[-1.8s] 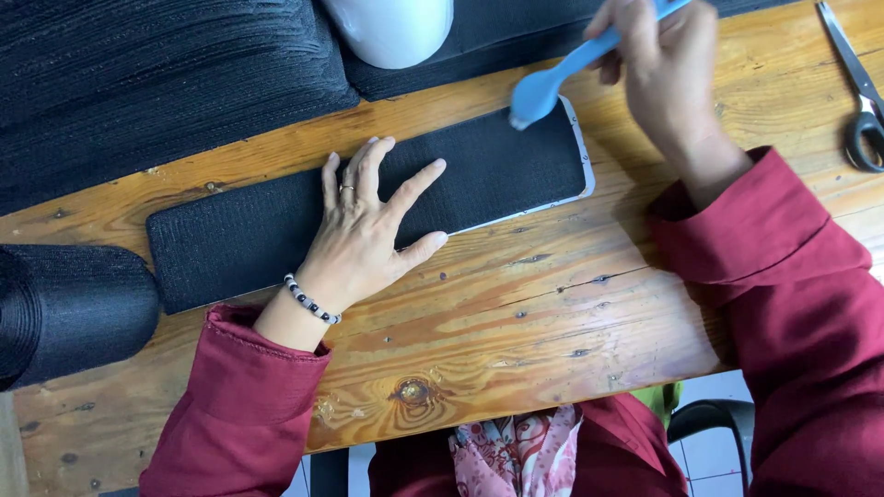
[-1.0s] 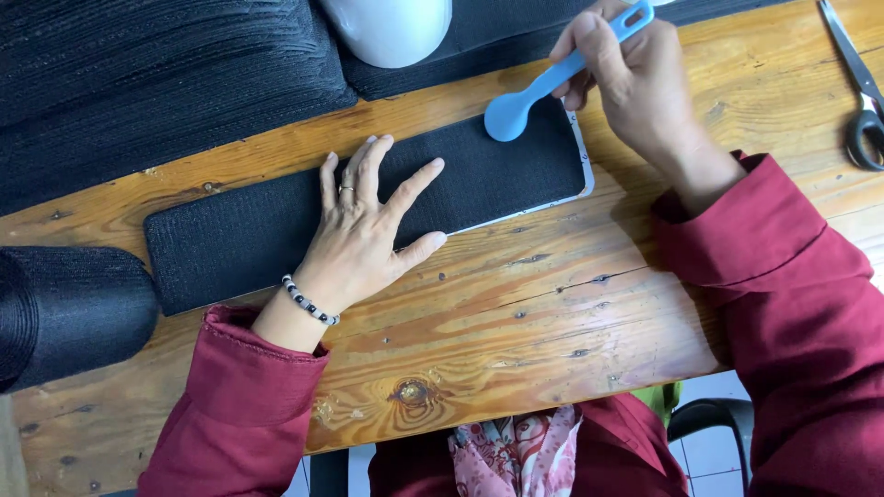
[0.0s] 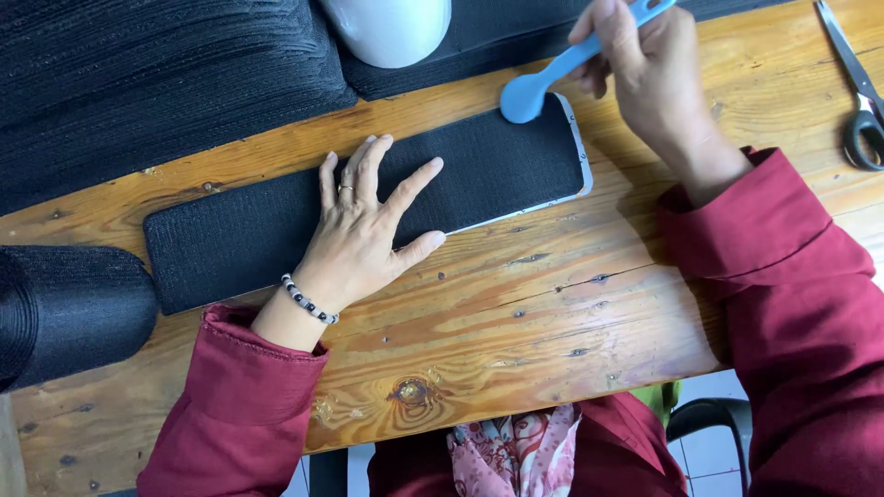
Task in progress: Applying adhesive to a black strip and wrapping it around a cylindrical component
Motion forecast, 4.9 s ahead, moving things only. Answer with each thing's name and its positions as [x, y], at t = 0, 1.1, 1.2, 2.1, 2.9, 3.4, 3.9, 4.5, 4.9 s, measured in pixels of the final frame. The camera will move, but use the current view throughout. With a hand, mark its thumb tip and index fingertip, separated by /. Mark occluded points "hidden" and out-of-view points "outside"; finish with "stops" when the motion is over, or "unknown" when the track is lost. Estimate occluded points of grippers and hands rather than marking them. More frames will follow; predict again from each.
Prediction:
light blue plastic brush: [569, 61] [567, 87] [565, 92] [590, 84] [603, 114] [588, 64] [626, 98] [624, 106] [597, 84]
right hand: outside/[576, 43] [587, 19]/[571, 65] [581, 24]/[567, 75] [606, 6]/[594, 65] [596, 54]/[595, 93] outside/[613, 38] [676, 18]/[646, 70] [649, 33]/[629, 83] [650, 22]/[610, 64]

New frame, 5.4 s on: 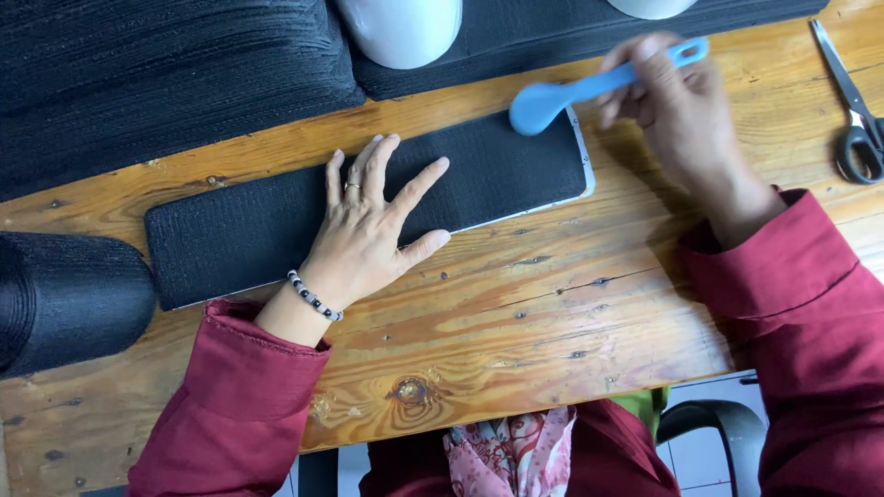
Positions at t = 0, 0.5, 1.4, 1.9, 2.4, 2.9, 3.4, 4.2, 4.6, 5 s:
light blue plastic brush: [594, 87] [577, 103] [562, 83] [576, 73] [568, 68] stops
black fabric strip: [370, 207] [370, 207] [392, 210] stops
white printed backing card: [376, 211] [376, 211] [398, 212] [412, 207] [408, 203] stops
left hand: [444, 235]/[442, 162] [445, 236]/[442, 162] [461, 252]/[457, 186] [458, 253]/[459, 180] [452, 247]/[451, 174] [455, 247]/[451, 173] [456, 247]/[454, 172] [456, 248]/[457, 176] [457, 248]/[458, 177] [457, 249]/[463, 181]
right hand: [644, 46]/[607, 69] [617, 69]/[577, 88] [604, 80]/[587, 73] [618, 63]/[616, 58] [603, 94]/[593, 101] [581, 125]/[592, 85] [586, 118]/[593, 85] [586, 122]/[588, 92] [585, 128]/[587, 104] [585, 134]/[582, 113]

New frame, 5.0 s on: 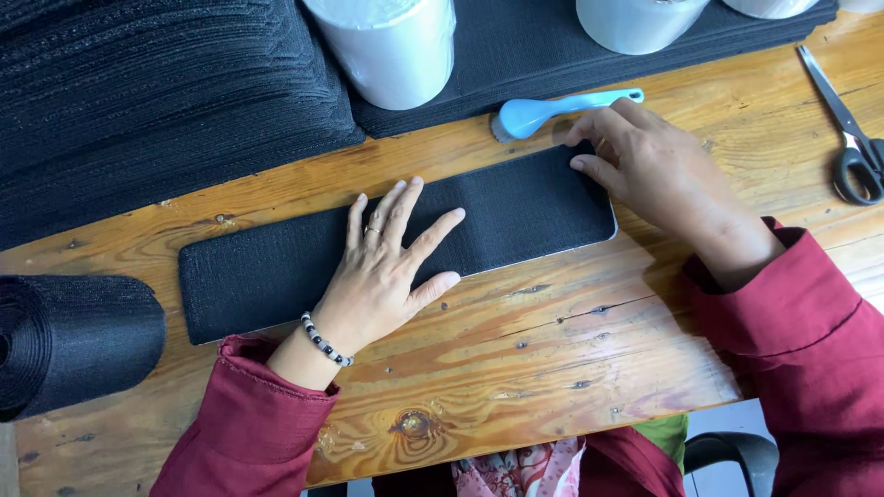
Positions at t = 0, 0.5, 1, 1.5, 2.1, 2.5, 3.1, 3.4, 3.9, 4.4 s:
black fabric strip: [396, 242] [397, 243] [397, 243] [401, 239] [403, 226] [405, 227] [371, 224] [388, 242] [386, 240] [385, 251]
left hand: [456, 278]/[460, 212] [456, 277]/[463, 213] [457, 277]/[463, 213] [459, 273]/[463, 208] [410, 247]/[399, 179] [365, 249]/[342, 182] [290, 236]/[279, 262] [333, 304]/[331, 281] [481, 285]/[470, 181] [477, 272]/[482, 203]
right hand: [579, 163]/[575, 143] [579, 149]/[584, 139] [549, 178]/[550, 137] [548, 176]/[559, 121] [558, 184]/[568, 130] [561, 185]/[576, 129] [617, 174]/[642, 155] [595, 220]/[584, 217] [578, 238]/[567, 234] [572, 197]/[559, 166]

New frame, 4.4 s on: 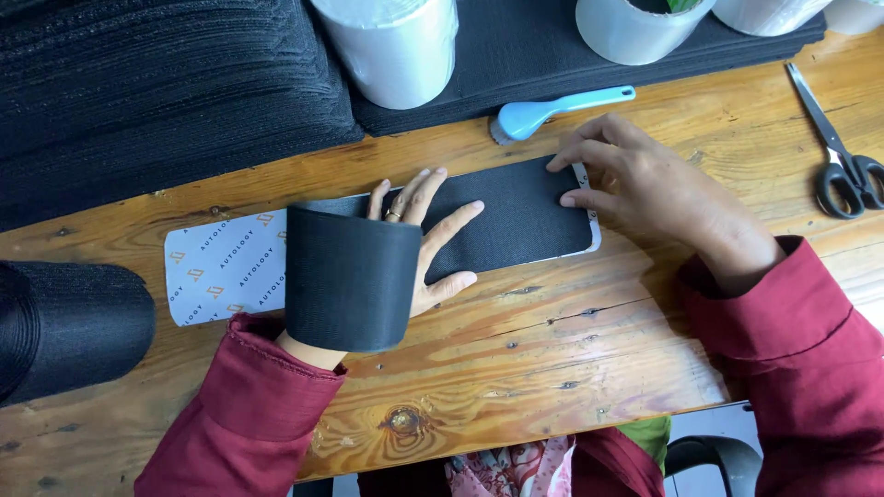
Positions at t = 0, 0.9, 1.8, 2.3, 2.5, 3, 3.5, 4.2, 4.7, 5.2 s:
light blue plastic brush: [554, 108] [554, 108] [557, 128] [576, 115] [632, 110] [633, 178] [615, 189] [612, 191] [625, 133] [585, 154]
black fabric strip: [380, 248] [391, 246] [384, 256] [386, 247] [377, 247] [377, 248] [387, 243] [397, 243] [389, 225] [387, 226]
white printed backing card: [383, 242] [367, 250] [362, 251] [362, 251] [356, 248] [345, 242] stops
left hand: [471, 272]/[478, 204] [488, 279]/[503, 209] [480, 279]/[490, 215] [488, 274]/[512, 212] [482, 267]/[506, 210] [483, 271]/[505, 211] [490, 271]/[512, 206] [493, 270]/[519, 205] [499, 256]/[515, 193] [495, 255]/[514, 192]
right hand: [566, 201]/[554, 170] [561, 211]/[540, 167] [583, 147]/[587, 127] [617, 118]/[614, 106] [717, 56]/[679, 78] [541, 205]/[547, 174] [556, 200]/[550, 164] [550, 201]/[545, 168] [597, 122]/[570, 136] [613, 92]/[586, 139]

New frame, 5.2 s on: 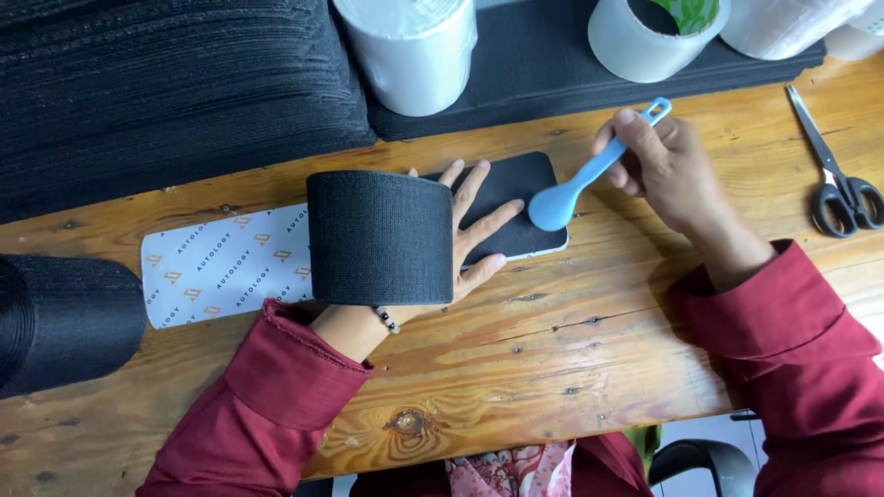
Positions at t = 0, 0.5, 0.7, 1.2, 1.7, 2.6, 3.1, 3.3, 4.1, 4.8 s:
light blue plastic brush: [594, 168] [601, 122] [600, 171] [592, 175] [599, 143] [597, 160] [596, 146] [588, 172] [560, 151] [604, 188]
black fabric strip: [396, 231] [394, 236] [393, 235] [395, 235] [392, 213] [390, 241] stops
left hand: [501, 262]/[522, 202] [495, 259]/[521, 201] [495, 260]/[520, 201] [497, 257]/[513, 201] [491, 252]/[512, 192] [484, 264]/[492, 189] stops
right hand: [622, 110]/[593, 153] [655, 86]/[614, 105] [619, 111]/[596, 154] [618, 115]/[592, 160] [660, 91]/[619, 115] [642, 104]/[614, 126] [646, 101]/[616, 116] [630, 111]/[603, 132] [603, 106]/[575, 123] [627, 130]/[608, 155]

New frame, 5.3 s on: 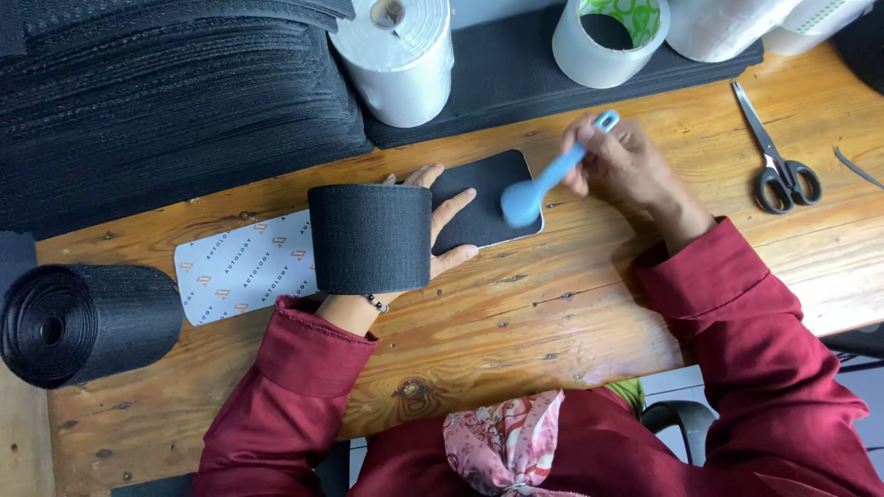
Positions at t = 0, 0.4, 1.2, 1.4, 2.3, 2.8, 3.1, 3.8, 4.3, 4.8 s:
light blue plastic brush: [555, 173] [557, 189] [523, 148] [554, 138] [567, 128] [574, 180] [573, 148] [579, 177] [573, 119] [569, 135]
right hand: [580, 127]/[563, 146] [574, 139]/[560, 161] [560, 113]/[539, 124] [594, 97]/[573, 109] [611, 87]/[584, 105] [585, 133]/[574, 157] [607, 101]/[587, 123] [589, 128]/[578, 151] [615, 84]/[589, 96] [607, 95]/[585, 107]

